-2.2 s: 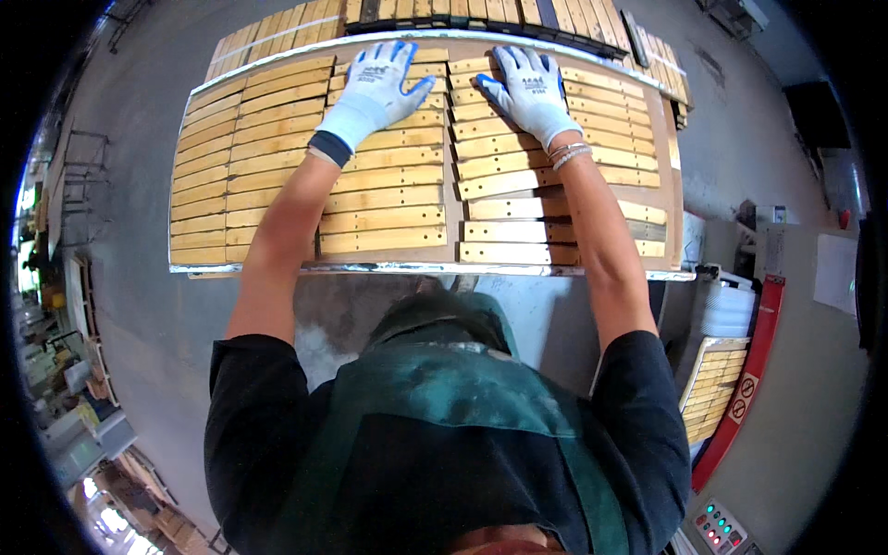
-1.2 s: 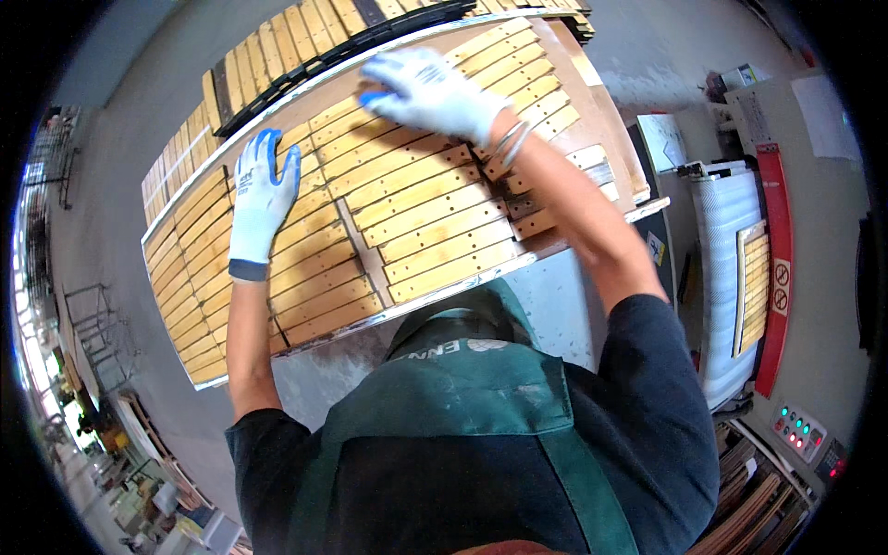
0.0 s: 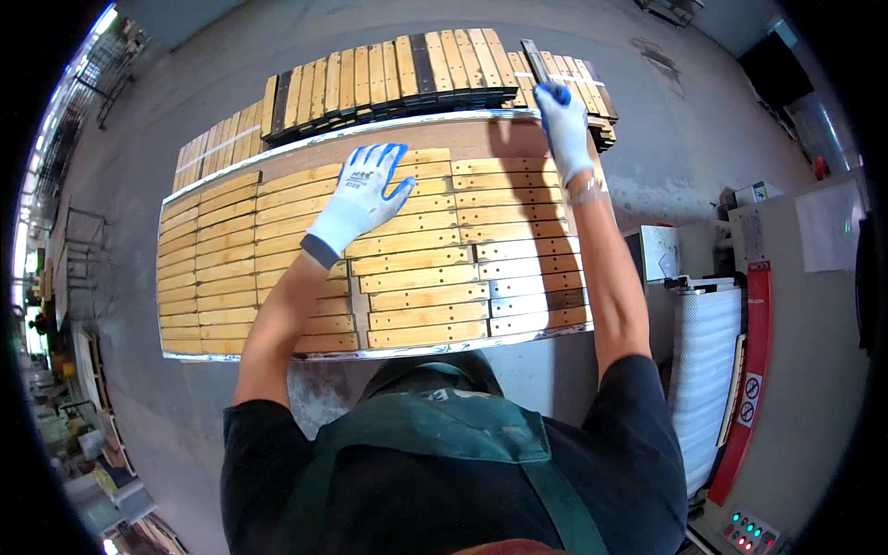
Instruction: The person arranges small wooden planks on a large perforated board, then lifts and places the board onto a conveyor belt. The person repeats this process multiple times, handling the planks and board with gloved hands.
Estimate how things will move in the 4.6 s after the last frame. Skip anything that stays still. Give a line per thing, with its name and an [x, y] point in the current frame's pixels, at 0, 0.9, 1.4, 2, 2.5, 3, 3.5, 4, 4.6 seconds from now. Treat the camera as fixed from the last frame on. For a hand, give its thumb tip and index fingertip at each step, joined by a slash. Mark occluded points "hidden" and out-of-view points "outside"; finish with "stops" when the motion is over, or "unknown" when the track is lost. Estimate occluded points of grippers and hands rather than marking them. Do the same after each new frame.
small bunch of wooden planks: hidden [658, 380] [658, 373] [658, 356] [474, 123] [469, 139] [521, 92] [370, 128] [384, 135]
left hand: [407, 181]/[401, 147] [350, 171]/[355, 144] [290, 184]/[293, 154] [345, 185]/[317, 157] [350, 194]/[327, 159] [343, 200]/[325, 161] [499, 166]/[475, 119] [484, 222]/[468, 179] [281, 243]/[271, 209]
right hand: [526, 96]/[527, 95] [613, 410]/[621, 413] [636, 409]/[640, 412] [647, 385]/[659, 351] [496, 140]/[487, 94] [496, 149]/[482, 104] [527, 118]/[530, 90] [397, 134]/[389, 96] [392, 142]/[381, 114]

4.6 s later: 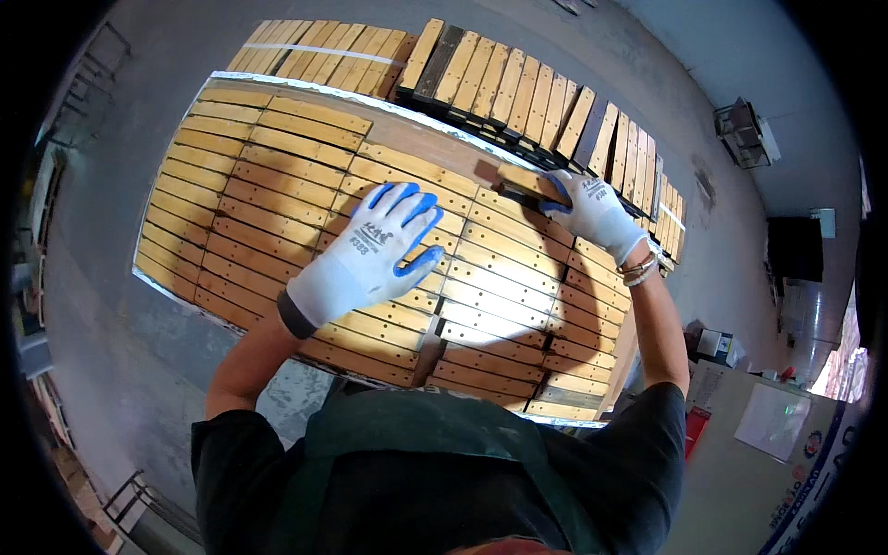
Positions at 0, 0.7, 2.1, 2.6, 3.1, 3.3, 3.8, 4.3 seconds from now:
large white-edged board loaded with wooden planks: [395, 253] [395, 253] [395, 253] [395, 253] [395, 253] [395, 253] [404, 240] [415, 265]
small bunch of wooden planks: [529, 185] [419, 139] hidden hidden hidden hidden hidden hidden
left hand: [432, 254]/[434, 211] [371, 236]/[374, 195] [453, 187]/[465, 148] [479, 207]/[498, 167] [481, 208]/[497, 167] [472, 208]/[483, 160] [214, 74]/[214, 67] [218, 69]/[213, 87]
right hand: [549, 215]/[552, 181] [441, 161]/[444, 132] [605, 276]/[634, 254] [570, 359]/[608, 329] [551, 389]/[594, 368] [585, 402]/[611, 396] [609, 411]/[600, 390] [593, 421]/[591, 405]

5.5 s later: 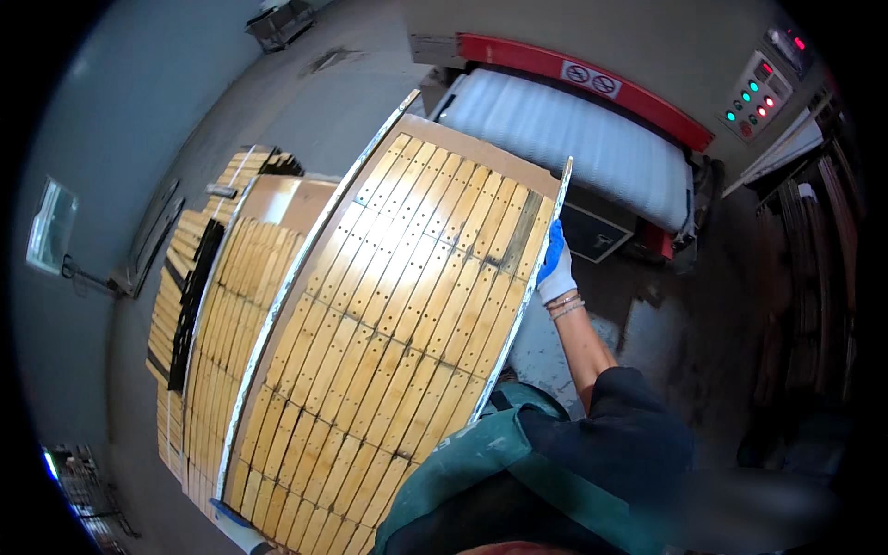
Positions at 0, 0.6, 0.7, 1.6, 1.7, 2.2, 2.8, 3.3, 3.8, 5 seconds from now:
large white-edged board loaded with wooden planks: [388, 326] [350, 353] [347, 358] [373, 387] [380, 391] [366, 374] [357, 377] [345, 396] [360, 396] [382, 413]
left hand: [218, 502]/[212, 503] [198, 494]/[200, 487] [196, 496]/[205, 491] [217, 487]/[227, 483] [218, 479]/[237, 475] [220, 461]/[245, 460] [219, 444]/[243, 442] [221, 441]/[242, 435] [244, 467]/[261, 461] [196, 550]/[196, 535]
right hand: [552, 222]/[533, 212] [533, 224]/[515, 214] [534, 228]/[513, 216] [450, 502]/[424, 486] [455, 499]/[429, 483] [415, 527]/[398, 510] [405, 513]/[398, 496] [407, 510]/[397, 492] [429, 501]/[421, 482] [488, 471]/[476, 450]

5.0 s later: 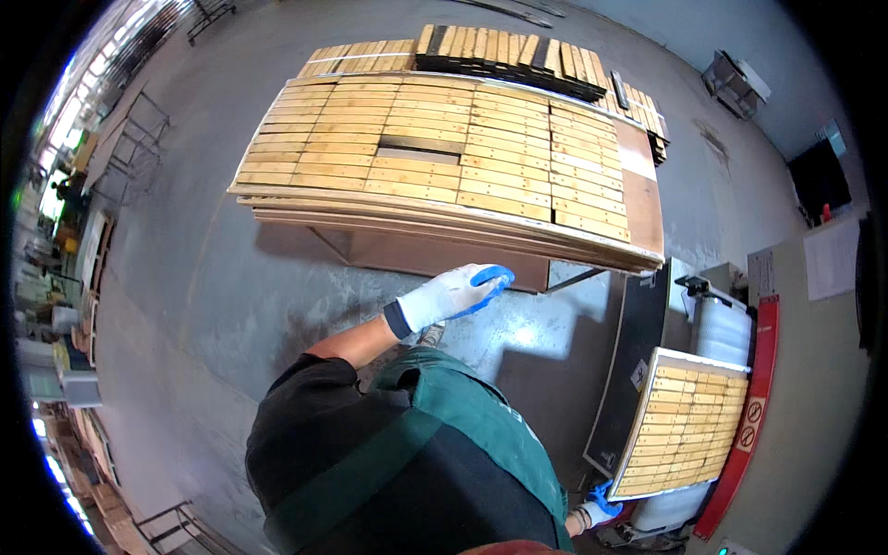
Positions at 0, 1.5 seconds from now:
large white-edged board loaded with wooden planks: [683, 427] [705, 401]
left hand: [504, 285]/[509, 279] [382, 145]/[393, 145]
right hand: [624, 502]/[626, 487] [697, 268]/[701, 261]

